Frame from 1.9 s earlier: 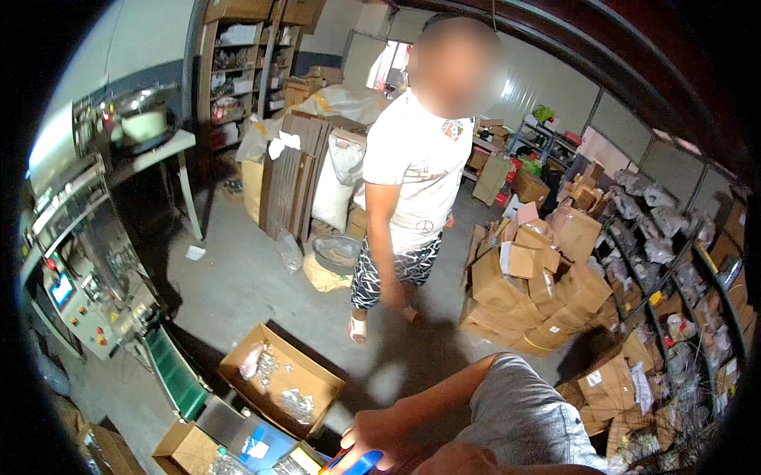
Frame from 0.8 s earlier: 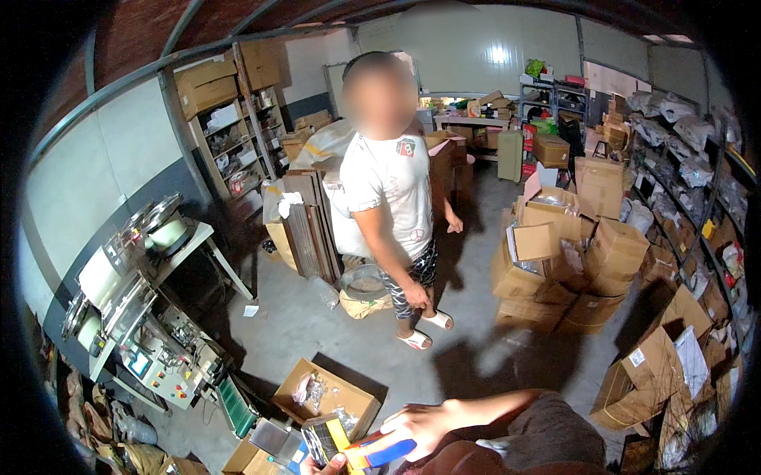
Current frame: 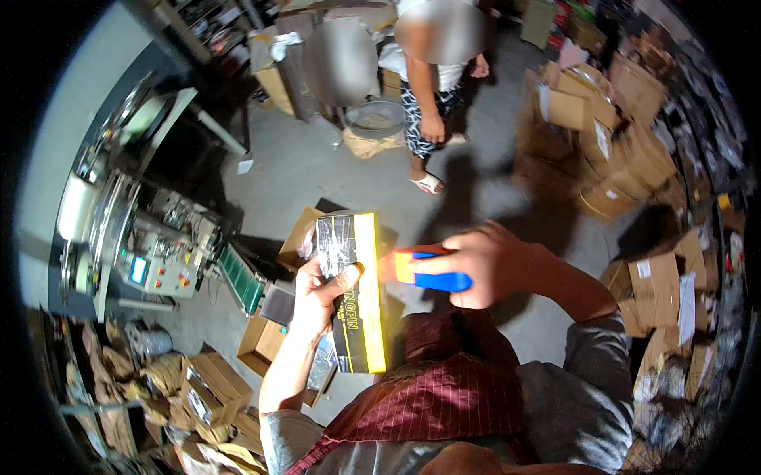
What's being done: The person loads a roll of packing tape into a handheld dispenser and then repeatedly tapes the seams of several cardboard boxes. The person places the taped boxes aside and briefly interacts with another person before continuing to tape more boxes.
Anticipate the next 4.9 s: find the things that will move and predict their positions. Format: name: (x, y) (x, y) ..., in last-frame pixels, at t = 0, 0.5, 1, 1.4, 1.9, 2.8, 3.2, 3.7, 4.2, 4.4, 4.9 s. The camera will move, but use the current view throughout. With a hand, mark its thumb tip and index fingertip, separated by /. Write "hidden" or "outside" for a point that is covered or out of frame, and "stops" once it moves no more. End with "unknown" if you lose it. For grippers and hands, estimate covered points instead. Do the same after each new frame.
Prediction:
blue and orange tape dispenser: (428, 270) (457, 219) (529, 249) (564, 264) (502, 202) (529, 55) (542, 25) (555, 19) (577, 17) (574, 21) (572, 29)
small yellow and black cardboard box: (353, 292) (371, 237) (339, 296) (329, 336) hidden hidden hidden hidden hidden hidden hidden
left hand: (356, 270)/(355, 252) (354, 225)/(345, 215) (335, 295)/(329, 296) (346, 329)/(338, 340) (386, 190)/(381, 197) (509, 18)/(509, 19) (509, 7)/(511, 8) (532, 17)/(532, 19) (577, 16)/(577, 18) (573, 23)/(575, 21) (573, 27)/(572, 27)
right hand: (455, 296)/(421, 272) (440, 249)/(412, 194) (441, 267)/(438, 258) (547, 268)/(558, 262) (499, 200)/(508, 202) (530, 51)/(534, 56) (544, 23)/(548, 27) (554, 16)/(558, 20) (578, 20)/(582, 17) (590, 27)/(592, 27) (613, 48)/(615, 48)

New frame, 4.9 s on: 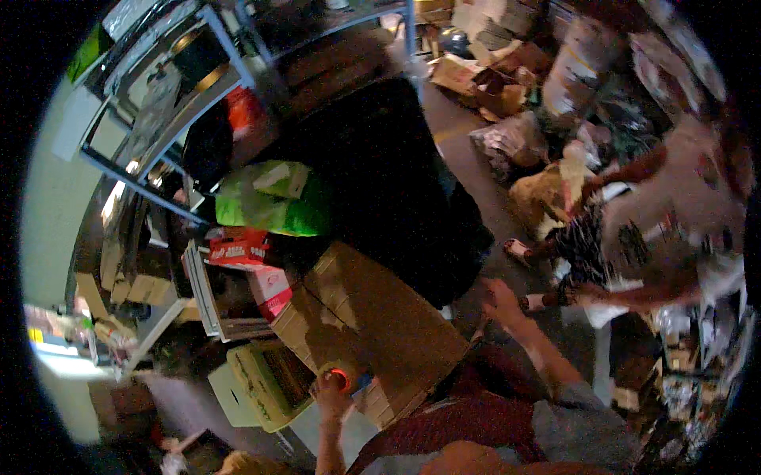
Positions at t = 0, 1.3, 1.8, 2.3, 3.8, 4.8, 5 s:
clear plastic bag of orange and black parts: hidden (410, 120) (414, 122) (392, 145) (443, 134) (401, 181) (410, 181)
small orange and black part: hidden hidden hidden hidden (481, 163) (593, 109) (601, 110)
left hand: (347, 390)/(335, 374) (451, 225)/(441, 216) (447, 232)/(428, 234) (436, 200)/(416, 201) (455, 166)/(441, 157) (393, 205)/(398, 203) (398, 202)/(402, 203)
right hand: (482, 305)/(483, 281) (405, 147)/(402, 137) (398, 135)/(396, 130) (373, 167)/(367, 162) (469, 140)/(470, 140) (554, 89)/(532, 88) (549, 89)/(527, 88)

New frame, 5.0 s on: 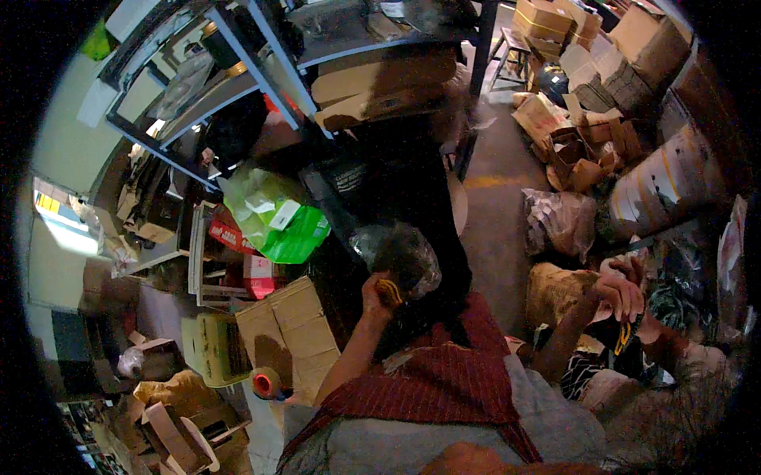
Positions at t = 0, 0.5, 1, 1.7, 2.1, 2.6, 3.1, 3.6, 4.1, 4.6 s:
blue and orange tape dispenser: (268, 385) (268, 385) (268, 385) (268, 385) (268, 385) (268, 385) (252, 366) outside outside outside
clear plastic bag of orange and black parts: (398, 261) (460, 254) (495, 198) hidden hidden hidden hidden hidden hidden hidden
small orange and black part: (623, 336) (628, 320) hidden hidden hidden hidden hidden hidden hidden hidden
left hand: (381, 273)/(388, 272) (445, 263)/(450, 265) (478, 270)/(479, 243) (454, 353)/(450, 350) (449, 378)/(448, 374) (444, 463)/(440, 463) outside outside unknown
right hand: (582, 269)/(561, 245) (540, 238)/(522, 234) (492, 222)/(498, 215) (464, 244)/(460, 237) (378, 322)/(378, 320) (267, 358)/(267, 371) (254, 347)/(248, 344) outside outside outside

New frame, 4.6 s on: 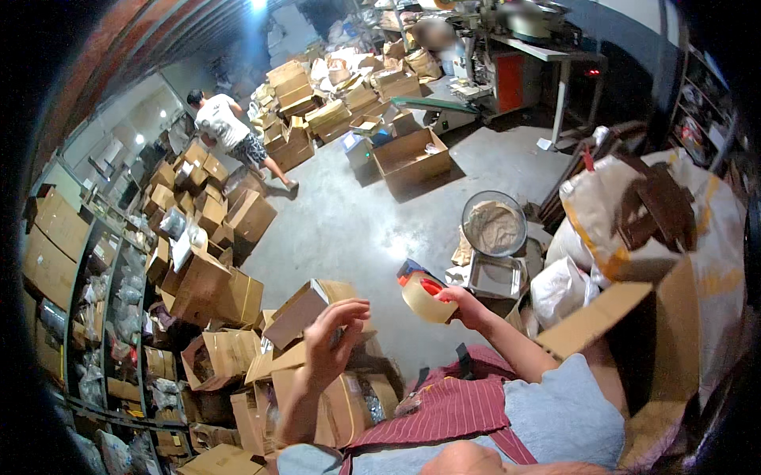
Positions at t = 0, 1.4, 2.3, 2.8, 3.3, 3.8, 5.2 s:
blue and orange tape dispenser: (426, 293) (352, 110) (357, 121) (360, 110) stops
left hand: (359, 320)/(364, 309) (343, 155)/(342, 158) (357, 136)/(361, 135) (360, 116)/(359, 118) (364, 125)/(364, 127) (376, 137)/(376, 140) (372, 134)/(375, 131)
right hand: (439, 296)/(434, 303) (361, 117)/(355, 120) (360, 122)/(362, 128) (362, 115)/(367, 113) (358, 114)/(364, 111) (363, 112)/(370, 110) (364, 113)/(373, 110)

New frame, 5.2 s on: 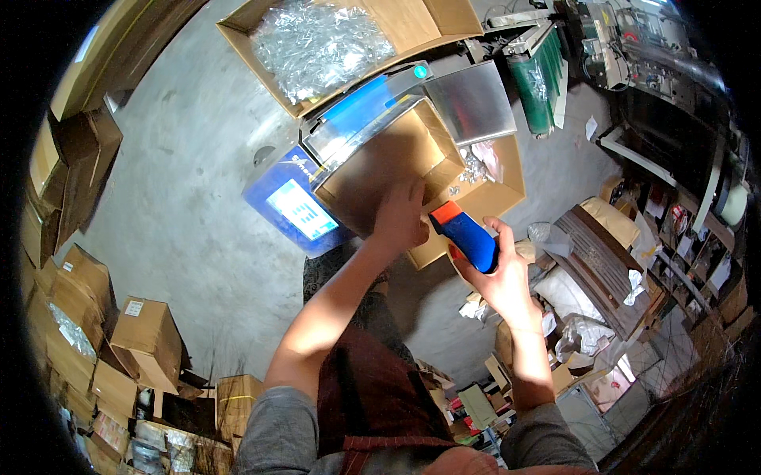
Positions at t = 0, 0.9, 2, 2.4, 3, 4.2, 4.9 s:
blue and orange tape dispenser: (465, 237) (470, 276) (446, 264) (455, 256) (478, 270) (458, 221) (462, 230)
small yellow and black cardboard box: (389, 170) (432, 241) (395, 216) (359, 168) (377, 162) (377, 162) (385, 168)
left hand: (415, 214)/(418, 183) (421, 222)/(426, 220) (382, 197)/(384, 190) (396, 192)/(396, 162) (429, 230)/(433, 245) (406, 178)/(400, 182) (410, 211)/(398, 188)
right hand: (465, 259)/(489, 223) (481, 310)/(472, 264) (403, 274)/(409, 213) (454, 277)/(477, 232) (495, 296)/(490, 254) (467, 252)/(474, 202) (470, 259)/(485, 204)

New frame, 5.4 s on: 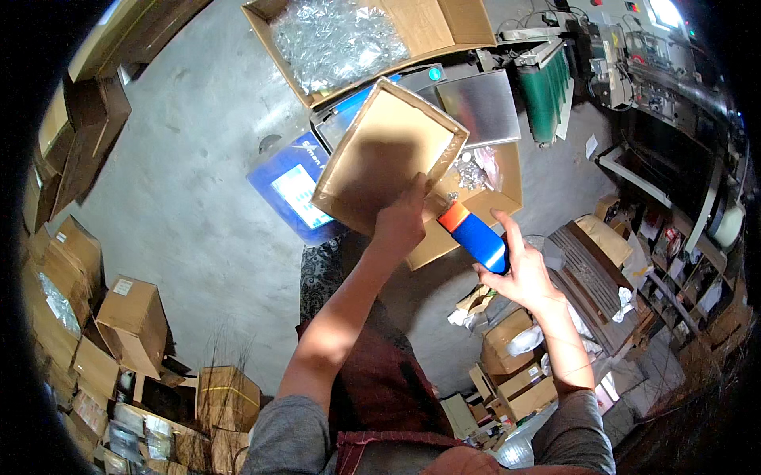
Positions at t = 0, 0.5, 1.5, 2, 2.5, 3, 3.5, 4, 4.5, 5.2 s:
blue and orange tape dispenser: (474, 237) (471, 248) (475, 250) (441, 260) (458, 246) (472, 250) (448, 286) (430, 310) (469, 308) (452, 253)
small yellow and black cardboard box: (390, 160) (435, 199) (391, 192) (369, 185) (370, 160) (391, 158) stops
left hand: (413, 216)/(419, 181) (426, 228)/(430, 214) (373, 198)/(370, 205) (364, 192)/(369, 178) (408, 192)/(404, 184) (410, 200)/(411, 204) (411, 260)/(403, 257) (393, 285)/(389, 283) (378, 239)/(374, 237) (401, 186)/(391, 190)
right hand: (482, 270)/(495, 214) (484, 280)/(475, 224) (476, 265)/(480, 220) (407, 270)/(401, 229) (455, 274)/(475, 234) (478, 275)/(490, 234) (463, 311)/(458, 267) (446, 334)/(440, 289) (481, 342)/(475, 295) (456, 282)/(459, 234)

